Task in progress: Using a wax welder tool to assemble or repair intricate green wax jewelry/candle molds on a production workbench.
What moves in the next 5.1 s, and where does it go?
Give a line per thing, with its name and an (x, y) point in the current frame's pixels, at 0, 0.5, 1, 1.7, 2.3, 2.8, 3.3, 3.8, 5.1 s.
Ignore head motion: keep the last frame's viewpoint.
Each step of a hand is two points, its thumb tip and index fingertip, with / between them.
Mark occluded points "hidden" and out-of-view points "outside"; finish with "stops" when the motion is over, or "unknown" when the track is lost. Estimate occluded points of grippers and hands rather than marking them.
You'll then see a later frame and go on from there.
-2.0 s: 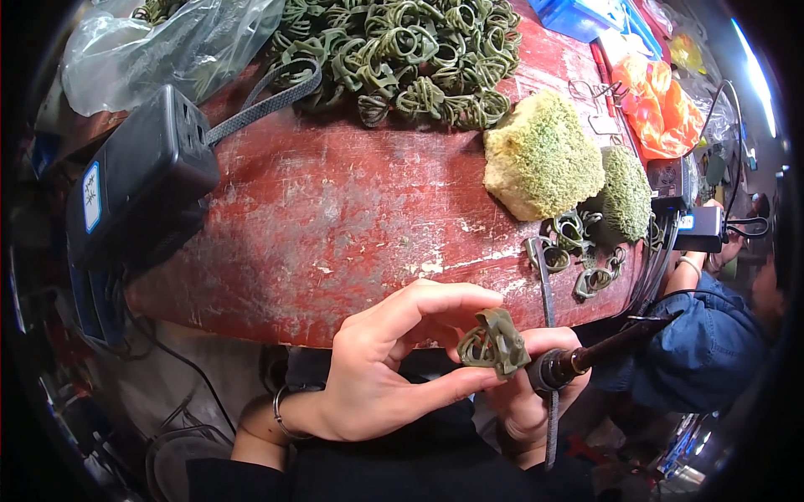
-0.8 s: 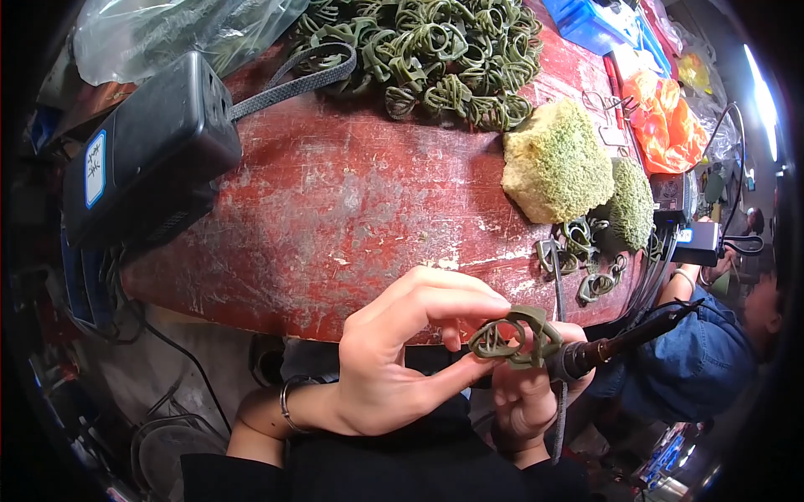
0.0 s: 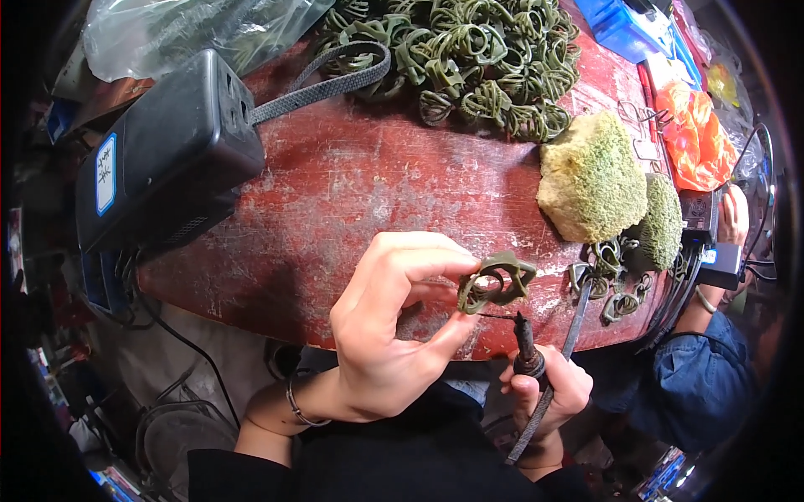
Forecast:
wax welder pen: (528, 356) (526, 353) (528, 354) (531, 355) (539, 359) (618, 318) (537, 102) (522, 149) (612, 346)
flat metal file: (559, 370) (560, 363) (560, 363) (560, 364) (562, 366) (624, 345) (565, 164) (554, 209) (587, 343)
green wax ring mold: (495, 284) (496, 284) (496, 284) (496, 282) (500, 279) (485, 289) (383, 292) (380, 284) (436, 337)
green wax ring mold: hidden hidden hidden hidden hidden hidden hidden (466, 138) (517, 308)
left hand: (469, 307)/(467, 258) (471, 307)/(466, 259) (474, 305)/(468, 261) (473, 307)/(465, 257) (470, 315)/(465, 262) (474, 316)/(472, 267) (379, 273)/(422, 226) (445, 281)/(446, 253) (512, 349)/(519, 275)

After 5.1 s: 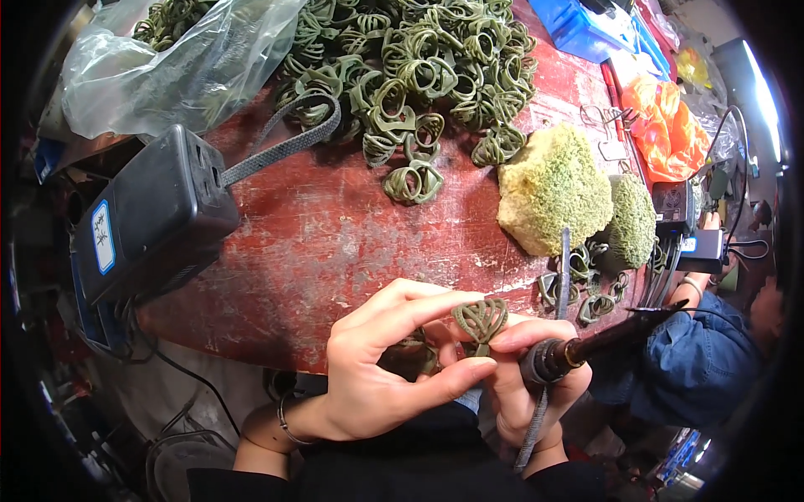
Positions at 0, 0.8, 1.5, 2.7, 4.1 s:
wax welder pen: (578, 351) (570, 355) (634, 376) (624, 382) (615, 411)
flat metal file: (553, 351) (555, 356) (590, 370) (584, 359) (570, 374)
green wax ring mold: (408, 356) (408, 347) (402, 350) (424, 348) (413, 340)
green wax ring mold: (481, 325) (482, 340) (452, 338) (477, 332) (477, 330)
left hand: (481, 362)/(478, 295) (485, 379)/(476, 302) (472, 359)/(465, 298) (485, 364)/(480, 295) (480, 367)/(454, 302)
right hand: (480, 353)/(500, 333) (481, 356)/(495, 339) (568, 407)/(539, 410) (582, 355)/(551, 332) (578, 379)/(558, 350)

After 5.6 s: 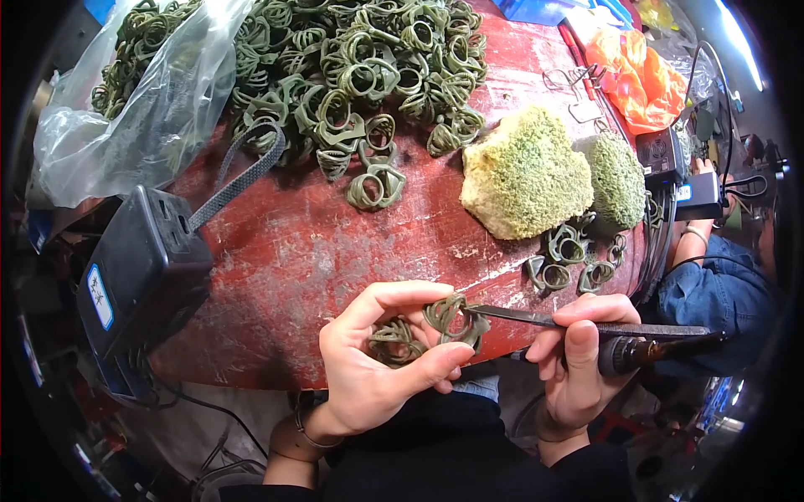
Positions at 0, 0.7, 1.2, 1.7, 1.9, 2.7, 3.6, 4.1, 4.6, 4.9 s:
wax welder pen: (634, 353) (588, 346) (574, 347) (576, 345) (595, 348) (666, 351) (651, 366) (650, 369) (643, 386) (640, 386)
flat metal file: (590, 326) (552, 325) (541, 328) (548, 324) (570, 322) (620, 340) (598, 342) (601, 350) (597, 363) (598, 365)
green wax ring mold: (396, 343) (403, 346) (414, 373) (421, 352) (422, 349) (415, 351) hidden hidden hidden hidden
green wax ring mold: (455, 324) (468, 333) (477, 348) (470, 330) (479, 336) (481, 355) (464, 371) (463, 377) stops
left hand: (462, 346)/(441, 289) (451, 340)/(473, 292) (459, 343)/(481, 293) (479, 352)/(469, 287) (474, 340)/(468, 278) (464, 336)/(483, 302) (457, 335)/(491, 333) (455, 341)/(492, 334) (451, 341)/(485, 333) (460, 343)/(488, 336)
right hand: (584, 323)/(568, 309) (512, 349)/(494, 322) (496, 361)/(481, 336) (501, 353)/(486, 329) (525, 347)/(508, 327) (657, 337)/(614, 333) (610, 355)/(590, 337) (604, 362)/(586, 340) (589, 375)/(576, 354) (589, 374)/(579, 354)

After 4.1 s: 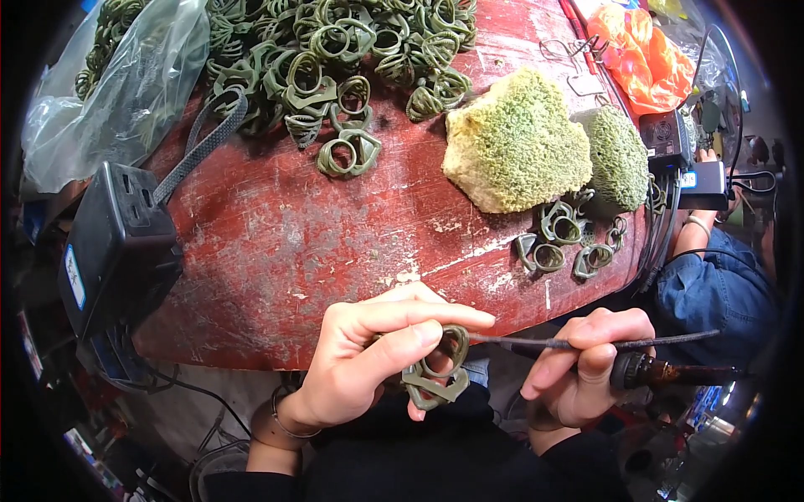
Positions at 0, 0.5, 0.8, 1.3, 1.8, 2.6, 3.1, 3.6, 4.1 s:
wax welder pen: (647, 370) (638, 389) (635, 389) (635, 380) (576, 364) (562, 362) (560, 361) (557, 371) (568, 381)
flat metal file: (593, 344) (588, 359) (589, 361) (589, 346) (536, 339) (540, 328) (535, 328) (541, 330) (544, 341)
green wax ring mold: hidden hidden hidden hidden hidden hidden (383, 361) (378, 340) (371, 346)
green wax ring mold: (437, 365) (434, 364) (433, 368) (430, 369) (442, 356) (450, 333) (455, 329) (444, 324) (430, 325)
left hand: (427, 325)/(472, 318) (424, 325)/(465, 316) (433, 327)/(468, 319) (425, 333)/(464, 322) (431, 343)/(459, 316) (429, 347)/(448, 277) (466, 377)/(447, 282) (445, 357)/(442, 278) (452, 374)/(441, 278)
right hand: (595, 359)/(578, 331) (578, 372)/(565, 346) (578, 371)/(568, 346) (591, 354)/(567, 332) (476, 378)/(464, 352) (464, 355)/(461, 330) (464, 351)/(462, 325) (462, 359)/(461, 326) (467, 374)/(453, 336)

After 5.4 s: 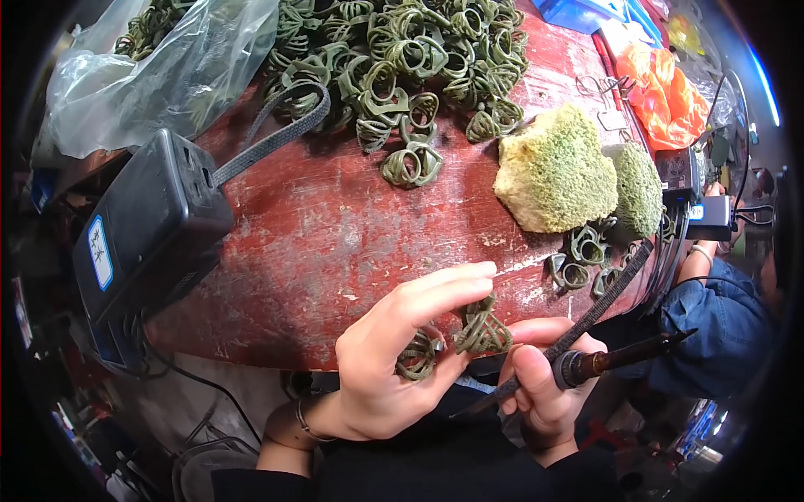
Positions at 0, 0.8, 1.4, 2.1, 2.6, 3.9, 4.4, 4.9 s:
wax welder pen: (593, 363) (682, 373) (640, 261) (545, 338) (541, 333) (543, 334) (539, 336) (534, 336)
flat metal file: (565, 341) (668, 339) (648, 306) (568, 334) (568, 328) (567, 329) stops
green wax ring mold: (417, 354) (433, 347) (412, 340) (409, 346) (408, 347) (403, 344) stops
green wax ring mold: (481, 328) (497, 322) (461, 302) (484, 297) (483, 299) (479, 301) (473, 304) (474, 307)
left hand: (469, 349)/(480, 281) (489, 343)/(489, 282) (458, 323)/(462, 275) (463, 318)/(465, 287) (461, 318)/(468, 282) (456, 313)/(461, 284) (454, 313)/(456, 275) (455, 312)/(464, 273)
right hand: (519, 353)/(505, 335) (687, 340)/(672, 322) (631, 277)/(650, 269) (513, 367)/(536, 339) (505, 354)/(534, 330) (510, 357)/(530, 332) (501, 363)/(525, 332) (498, 360)/(523, 334)

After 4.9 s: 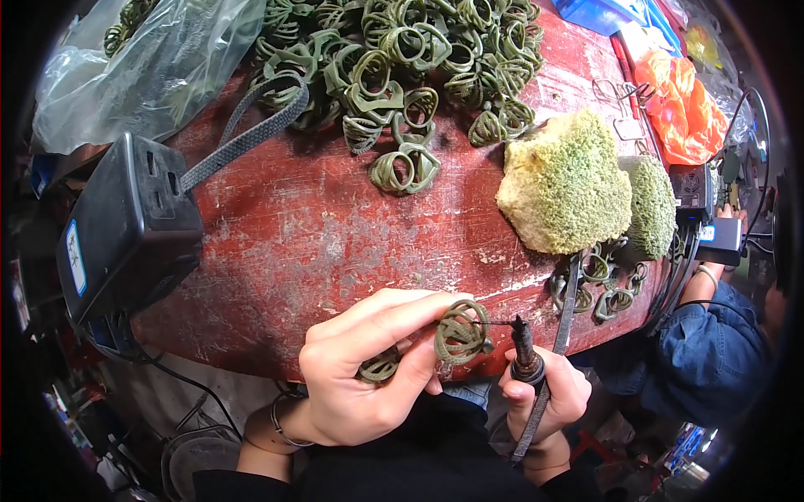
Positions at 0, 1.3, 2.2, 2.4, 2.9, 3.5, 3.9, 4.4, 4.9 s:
wax welder pen: (526, 359) (539, 364) (555, 376) (556, 383) (689, 300) (659, 272) (655, 272) (654, 273) (670, 294)
flat metal file: (557, 356) (559, 354) (559, 369) (561, 374) (691, 354) (682, 324) (678, 321) stops
green wax ring mold: (378, 365) (373, 362) (383, 380) (380, 369) (378, 350) (399, 341) (409, 343) (399, 344) (416, 345)
green wax ring mold: (462, 331) (457, 331) (481, 343) (479, 352) (466, 325) (479, 313) (479, 308) (474, 310) (490, 310)
left hand: (441, 334)/(454, 294) (436, 332)/(444, 297) (453, 361)/(457, 312) (452, 360)/(446, 324) (453, 353)/(442, 297) (465, 333)/(469, 282) (473, 342)/(468, 272) (462, 331)/(455, 268) (466, 321)/(472, 268)
right hand: (486, 381)/(516, 355) (498, 387)/(518, 354) (480, 380)/(514, 356) (482, 386)/(517, 359) (686, 333)/(682, 299) (656, 306)/(676, 287) (653, 304)/(672, 288) (652, 303)/(669, 289) (657, 322)/(656, 313)

